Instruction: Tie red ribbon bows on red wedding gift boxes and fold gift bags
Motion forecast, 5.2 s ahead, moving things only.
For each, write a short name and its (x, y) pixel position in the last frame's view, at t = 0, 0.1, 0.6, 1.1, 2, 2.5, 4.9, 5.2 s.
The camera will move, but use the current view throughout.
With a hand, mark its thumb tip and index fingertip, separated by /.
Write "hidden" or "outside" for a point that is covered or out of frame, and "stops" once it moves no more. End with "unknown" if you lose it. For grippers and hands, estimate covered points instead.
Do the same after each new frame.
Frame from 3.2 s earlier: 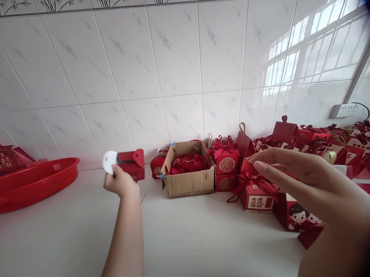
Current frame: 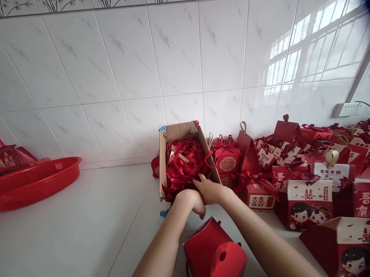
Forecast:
open cardboard box: (186, 164) (186, 163) (186, 165) (192, 172) stops
single red satin ribbon: hidden hidden hidden (196, 159) (190, 163) (207, 158) (241, 201) (245, 198)
right hand: (203, 203)/(193, 184) (202, 199)/(198, 190) (192, 193)/(194, 188) (200, 158)/(194, 158) (227, 168)/(237, 185) (316, 145)/(322, 179) unknown

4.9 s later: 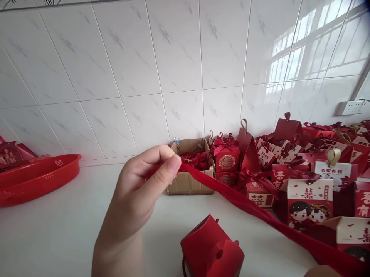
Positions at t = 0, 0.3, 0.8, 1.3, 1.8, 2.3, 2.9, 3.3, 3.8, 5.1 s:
single red satin ribbon: (237, 199) (243, 197) (198, 204) (199, 205) (199, 207) (199, 208) (196, 207) stops
red gift bag with gold loop: (248, 152) (248, 152) (248, 152) (250, 145) (270, 135) (211, 180) (206, 198) stops
double-happiness gift box with bow: (260, 193) (260, 193) (260, 193) (260, 193) (260, 193) (260, 193) (259, 192) (261, 185) (266, 140) (253, 154)
left hand: (178, 157)/(169, 182) (184, 155)/(181, 174) (179, 152)/(179, 166) (179, 153)/(180, 167) (179, 154)/(181, 168) (179, 157)/(181, 168) (178, 156)/(180, 165) (176, 158)/(178, 169) (175, 158)/(177, 171) (176, 162)/(177, 174)

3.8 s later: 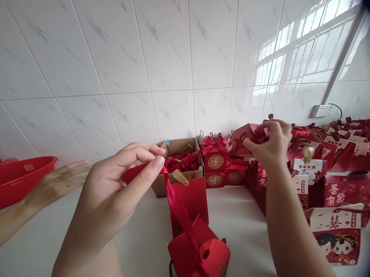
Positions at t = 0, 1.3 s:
double-happiness gift box with bow: (250, 140) (240, 154)
right hand: (247, 141)/(257, 132) (228, 154)/(236, 139)

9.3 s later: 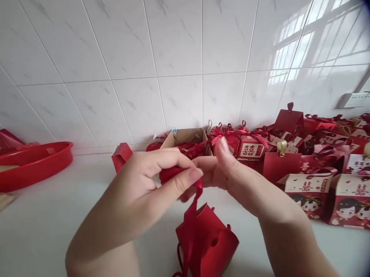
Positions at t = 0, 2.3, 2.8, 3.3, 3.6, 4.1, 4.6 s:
single red satin ribbon: (191, 219) (224, 220) stops
plain red gift bag: (122, 157) (117, 167) (119, 160) (122, 148) (127, 133) (207, 139) (341, 109)
left hand: (199, 171)/(197, 192) (138, 154)/(127, 152) unknown
right hand: (219, 136)/(177, 186) (227, 144)/(230, 139) (232, 144)/(233, 136) (233, 139)/(234, 134) (231, 133)/(231, 127) (223, 143)/(218, 117) (354, 89)/(340, 88)

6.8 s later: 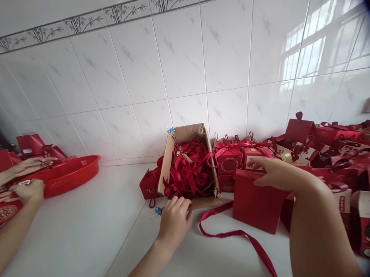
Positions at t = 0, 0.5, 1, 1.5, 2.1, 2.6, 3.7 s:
plain red gift bag: (258, 201) (245, 200) stops
bunch of red ribbons: (189, 169) (189, 169) (190, 168) (192, 163) (189, 173) (186, 174) (185, 184)
left hand: (188, 208)/(191, 205) (194, 217)/(198, 211) (196, 229)/(199, 211) (198, 226)/(200, 210) (192, 231)/(199, 217) (188, 226)/(198, 214) (189, 222)/(199, 218)
right hand: (258, 179)/(247, 167) (192, 193)/(186, 173) (175, 192)/(174, 172) (205, 149)/(203, 140) (182, 175)/(191, 155) (189, 183)/(184, 174) (185, 190)/(185, 183)

